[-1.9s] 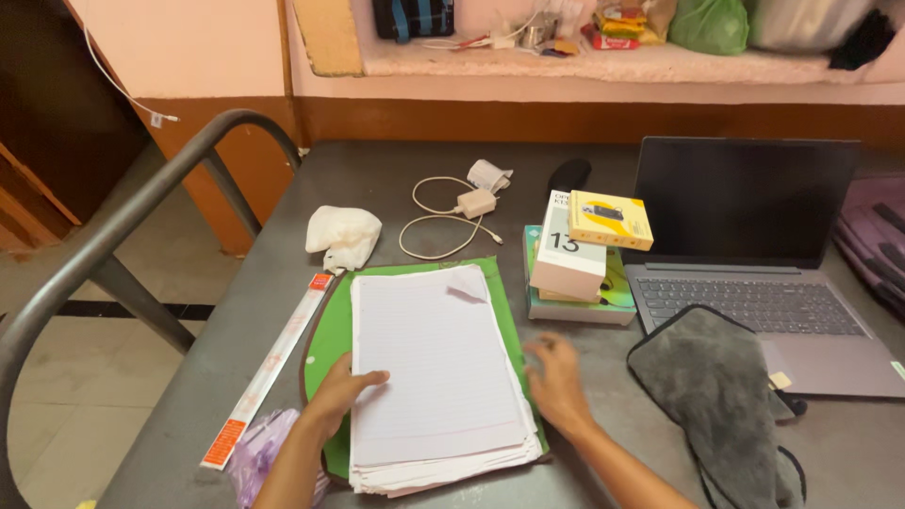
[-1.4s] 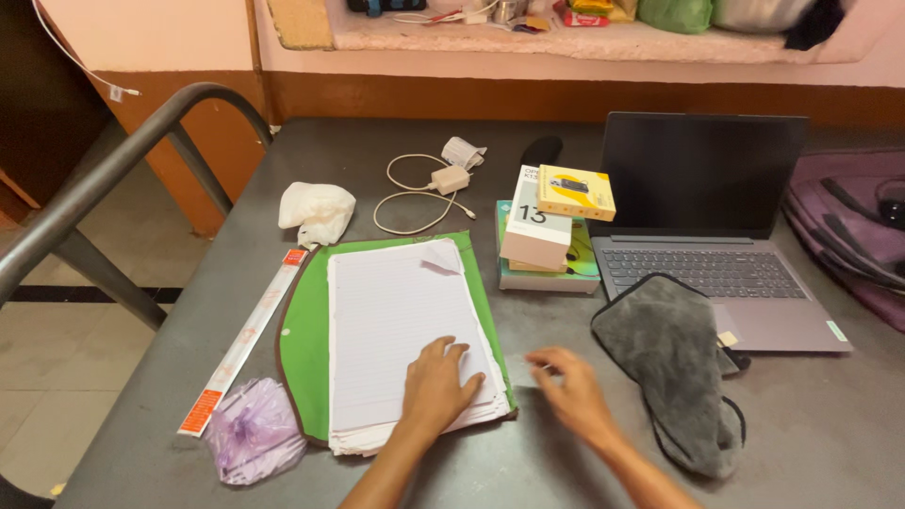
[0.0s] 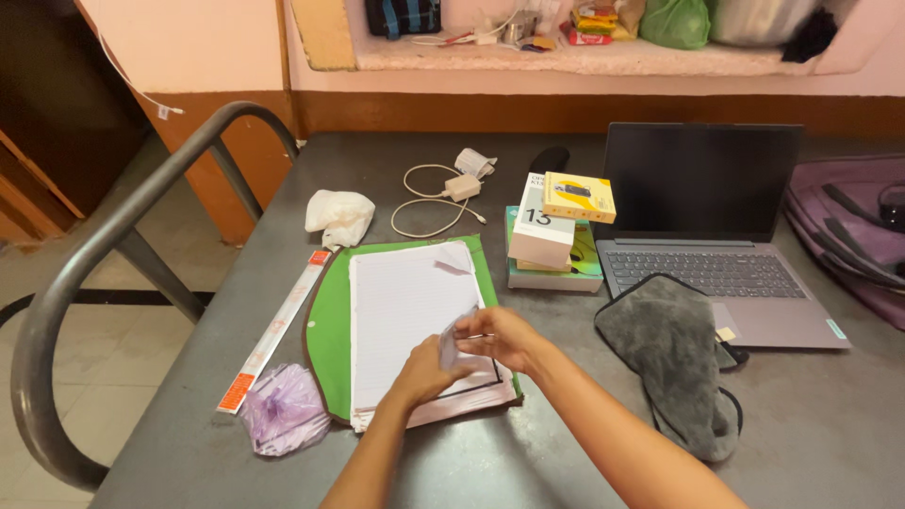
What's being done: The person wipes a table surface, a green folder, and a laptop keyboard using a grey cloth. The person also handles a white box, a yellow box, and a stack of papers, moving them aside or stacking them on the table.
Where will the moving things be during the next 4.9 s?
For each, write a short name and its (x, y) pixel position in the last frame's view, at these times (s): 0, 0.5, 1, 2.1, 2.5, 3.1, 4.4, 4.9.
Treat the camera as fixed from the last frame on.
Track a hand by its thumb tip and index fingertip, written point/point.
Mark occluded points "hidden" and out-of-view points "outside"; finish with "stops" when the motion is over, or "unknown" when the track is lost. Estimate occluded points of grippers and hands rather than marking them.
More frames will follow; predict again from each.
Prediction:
lined sheet of paper: (416, 325) (392, 278) (496, 335) (577, 397) (565, 394) (527, 419) stops
grey cloth: (670, 356) (670, 356) (670, 356) (666, 370) (662, 369) (502, 388) (567, 392) (564, 414)
left hand: (469, 367)/(452, 342) (397, 248)/(415, 233) (508, 245)/(518, 202) (517, 386)/(522, 359) (501, 388)/(507, 364) (484, 385)/(478, 372) (466, 396)/(460, 357) (462, 389)/(452, 354)
right hand: (475, 326)/(464, 326) (497, 315)/(513, 248) (585, 334)/(561, 300) (655, 368)/(654, 336) (687, 341)/(690, 315) (491, 406)/(498, 360) (563, 341)/(553, 320) (568, 398)/(544, 371)

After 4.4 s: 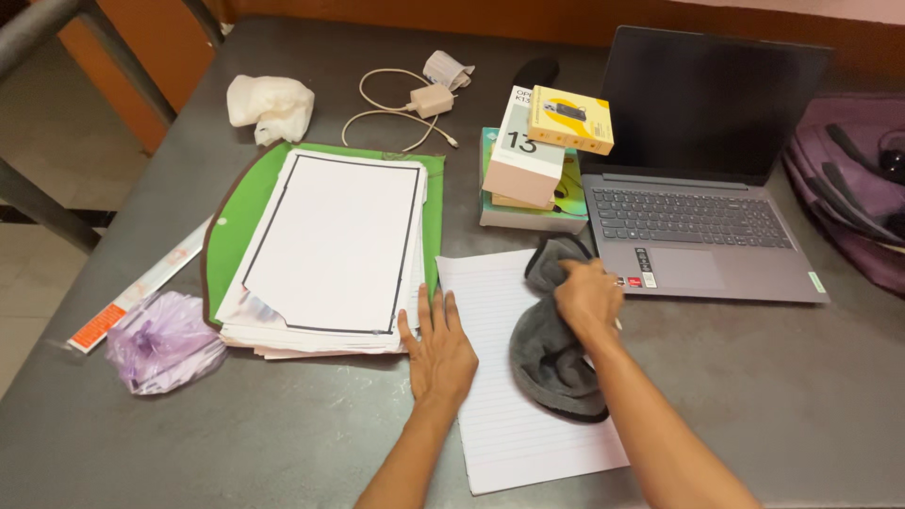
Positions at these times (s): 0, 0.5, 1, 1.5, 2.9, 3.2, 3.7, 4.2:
grey cloth: (560, 332) (555, 358) (535, 380) (564, 372) (657, 260) (638, 260) (682, 309) (615, 240)
left hand: (451, 337)/(446, 293) (446, 329)/(436, 290) (448, 346)/(443, 293) (456, 342)/(456, 300) (613, 243)/(594, 219) (601, 238)/(586, 217) (591, 241)/(579, 232) (590, 260)/(578, 238)
right hand: (566, 280)/(557, 255) (567, 345)/(542, 313) (528, 398)/(499, 360) (547, 385)/(523, 359) (631, 230)/(655, 196) (622, 228)/(629, 212) (673, 270)/(698, 261) (588, 227)/(582, 206)

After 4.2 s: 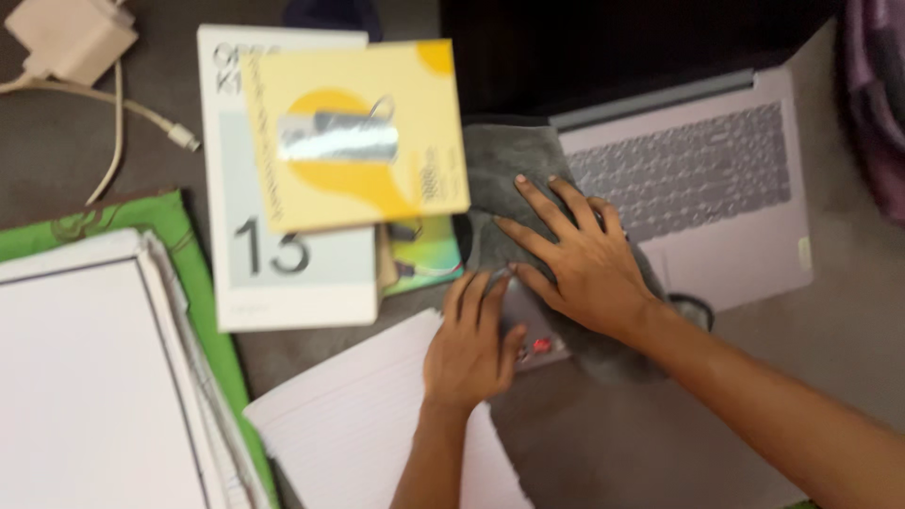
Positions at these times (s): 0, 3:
grey cloth: (566, 247) (819, 317)
grey laptop: (643, 120) (755, 202)
left hand: (521, 325)/(502, 276) outside/(896, 43)
right hand: (516, 268)/(503, 222) (797, 305)/(810, 248)

